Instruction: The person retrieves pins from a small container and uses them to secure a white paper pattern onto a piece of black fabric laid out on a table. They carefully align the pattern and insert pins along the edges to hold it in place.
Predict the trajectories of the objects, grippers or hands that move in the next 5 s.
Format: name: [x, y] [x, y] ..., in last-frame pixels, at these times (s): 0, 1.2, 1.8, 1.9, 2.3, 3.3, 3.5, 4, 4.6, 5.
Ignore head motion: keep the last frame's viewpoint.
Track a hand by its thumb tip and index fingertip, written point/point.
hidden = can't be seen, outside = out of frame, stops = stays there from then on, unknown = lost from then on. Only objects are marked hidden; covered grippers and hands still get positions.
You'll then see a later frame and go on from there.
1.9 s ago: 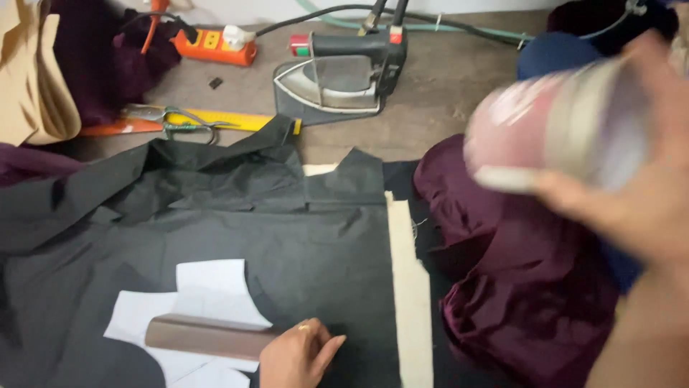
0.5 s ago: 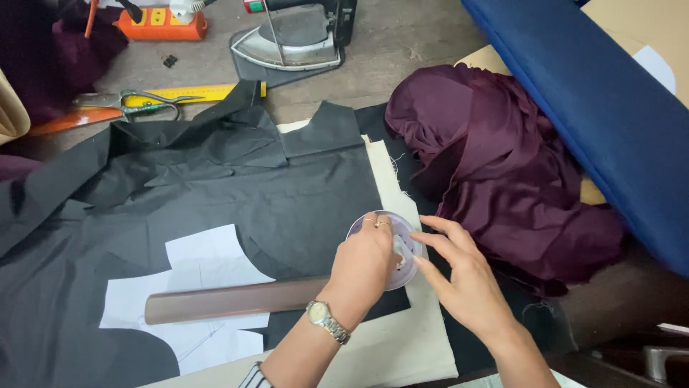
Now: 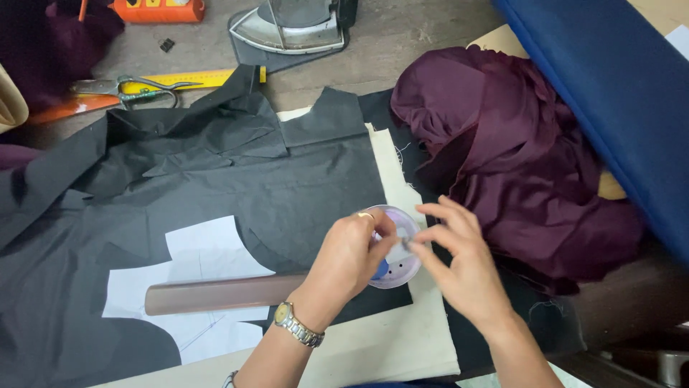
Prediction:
razor blade: [407, 244] [427, 231] [423, 234] [423, 235] [442, 227] [394, 255] [382, 272] stops
small piece of white tailor's chalk: hidden hidden hidden hidden [390, 246] [376, 255] stops
left hand: [389, 237]/[386, 239] [367, 238]/[377, 232] [365, 246]/[375, 246] [368, 243]/[376, 244] [391, 252]/[388, 243] [375, 257]/[379, 253] stops
right hand: [415, 245]/[415, 245] [432, 233]/[430, 235] [430, 236]/[430, 237] [429, 237]/[430, 238] [447, 232]/[442, 226] [401, 255]/[401, 266] [386, 270]/[392, 283] [391, 269]/[395, 283] stops

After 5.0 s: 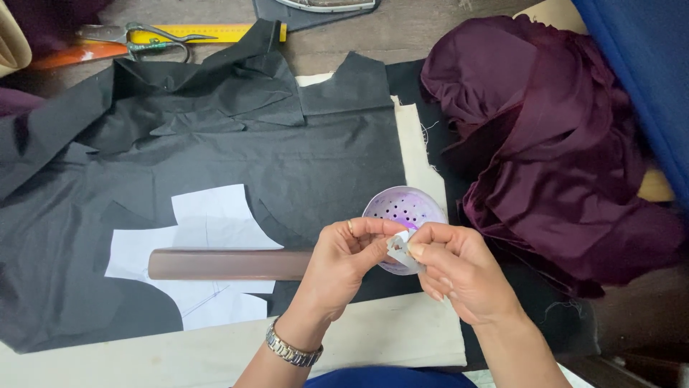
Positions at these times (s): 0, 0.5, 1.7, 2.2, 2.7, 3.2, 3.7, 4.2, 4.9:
razor blade: [403, 253] [404, 251] [404, 251] [404, 250] [419, 242] [405, 257] [405, 254] [408, 255] [404, 261]
right hand: [411, 248]/[416, 262] [412, 245]/[419, 261] [412, 246]/[418, 260] [412, 243]/[414, 257] [426, 233]/[423, 242] [413, 252]/[421, 268] [413, 247]/[418, 261] [419, 251]/[423, 264] [416, 255]/[420, 269]

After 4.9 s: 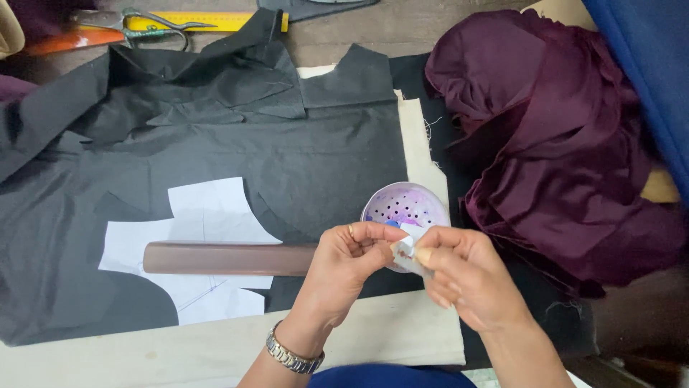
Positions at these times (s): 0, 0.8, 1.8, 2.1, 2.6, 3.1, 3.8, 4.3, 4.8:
razor blade: [407, 257] [423, 224] [406, 216] [405, 217] [406, 218] [404, 221] [405, 226] [403, 228] [405, 221]
small piece of white tailor's chalk: [407, 241] [402, 241] [395, 225] stops
left hand: [399, 245]/[407, 238] [402, 245]/[411, 234] [390, 225]/[393, 220] [390, 225]/[394, 221] [392, 224]/[395, 223] [392, 226]/[396, 223] [392, 226]/[397, 225] [393, 225]/[397, 225] [391, 231]/[393, 221]
right hand: [419, 251]/[423, 264] [432, 234]/[433, 243] [412, 229]/[410, 226] [411, 231]/[409, 220] [412, 229]/[413, 222] [412, 229]/[410, 226] [414, 233]/[412, 231] [414, 236]/[411, 234] [416, 230]/[408, 223]

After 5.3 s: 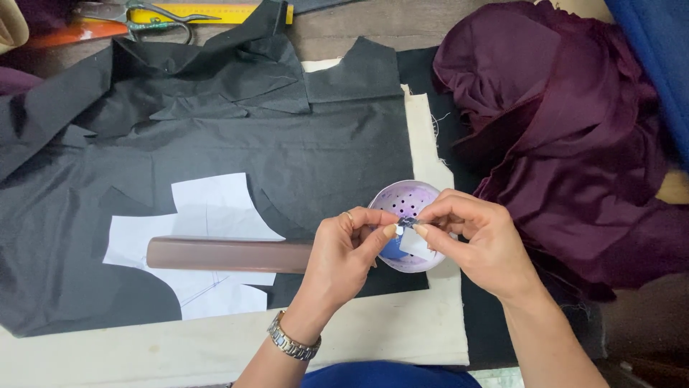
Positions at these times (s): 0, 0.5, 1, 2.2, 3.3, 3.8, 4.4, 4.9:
pink can with perforated lilac top: [411, 223] [411, 223] [411, 223] [411, 223] [410, 224] [428, 99] [439, 85] [439, 85]
small piece of white tailor's chalk: [399, 230] [400, 230] [400, 231] [399, 232] hidden [318, 239] [223, 267] [97, 286]
left hand: [392, 233]/[396, 223] [394, 233]/[397, 222] [393, 233]/[396, 223] [392, 234]/[398, 223] [361, 222]/[376, 214] [308, 241]/[321, 236] [215, 274]/[208, 286] [198, 333]/[169, 319]
right hand: [418, 231]/[411, 223] [419, 232]/[413, 225] [419, 231]/[413, 225] [419, 236]/[411, 228] [386, 277]/[393, 191] [398, 137]/[413, 66] [227, 277]/[220, 266] [104, 294]/[108, 287]

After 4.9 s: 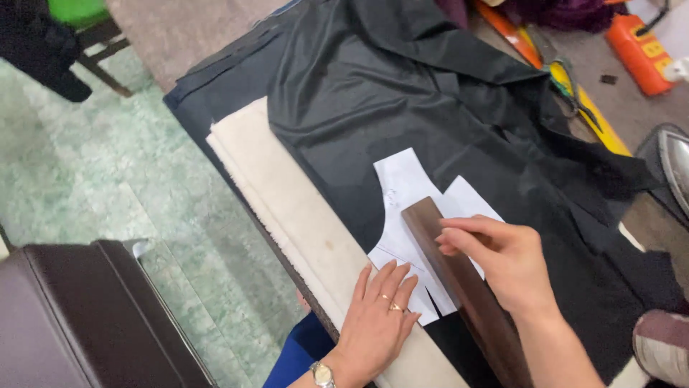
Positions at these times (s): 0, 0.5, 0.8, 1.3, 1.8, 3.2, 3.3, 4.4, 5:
small piece of white tailor's chalk: [442, 223] [389, 246] [369, 240] [394, 203] [417, 167] hidden hidden hidden hidden
long dark wooden bar: [468, 296] [468, 296] [468, 296] [468, 296] [468, 296] [443, 275] stops
left hand: [421, 311]/[416, 279] [396, 305]/[391, 275] [396, 304]/[390, 274] [395, 303]/[387, 271] [400, 302]/[393, 272] [395, 290]/[391, 266] [384, 279]/[378, 260] [360, 260]/[357, 257] [404, 301]/[389, 267]
right hand: [448, 236]/[441, 229] [389, 248]/[385, 245] [378, 241]/[366, 243] [367, 252]/[364, 255] [421, 171]/[416, 171] [416, 265]/[431, 228] stops

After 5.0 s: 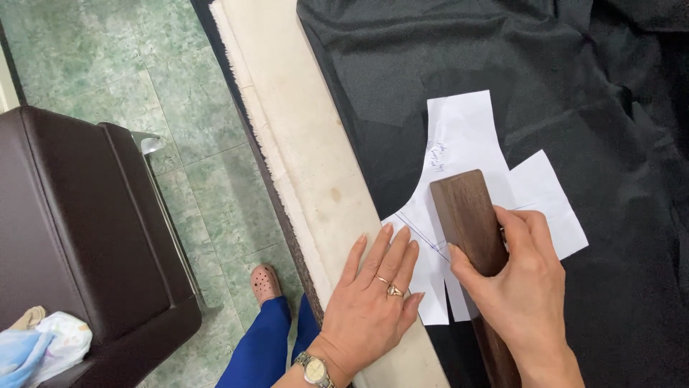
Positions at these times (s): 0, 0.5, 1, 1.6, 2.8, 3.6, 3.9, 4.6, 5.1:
small piece of white tailor's chalk: hidden hidden hidden hidden hidden [417, 226] [388, 208] [378, 220] [375, 220]
long dark wooden bar: [483, 275] [484, 275] [488, 286] [491, 290] [482, 293] stops
left hand: [423, 291]/[417, 244] [423, 291]/[418, 244] [431, 293]/[417, 243] [436, 305]/[422, 240] [424, 291]/[425, 242] [417, 291]/[420, 249] stops
right hand: [455, 250]/[489, 211] [456, 249]/[493, 210] [452, 248]/[488, 213] [451, 247]/[487, 209] [467, 223]/[454, 226] [415, 228]/[411, 215] [399, 213]/[387, 208] [392, 205]/[404, 222] [384, 211]/[393, 223]

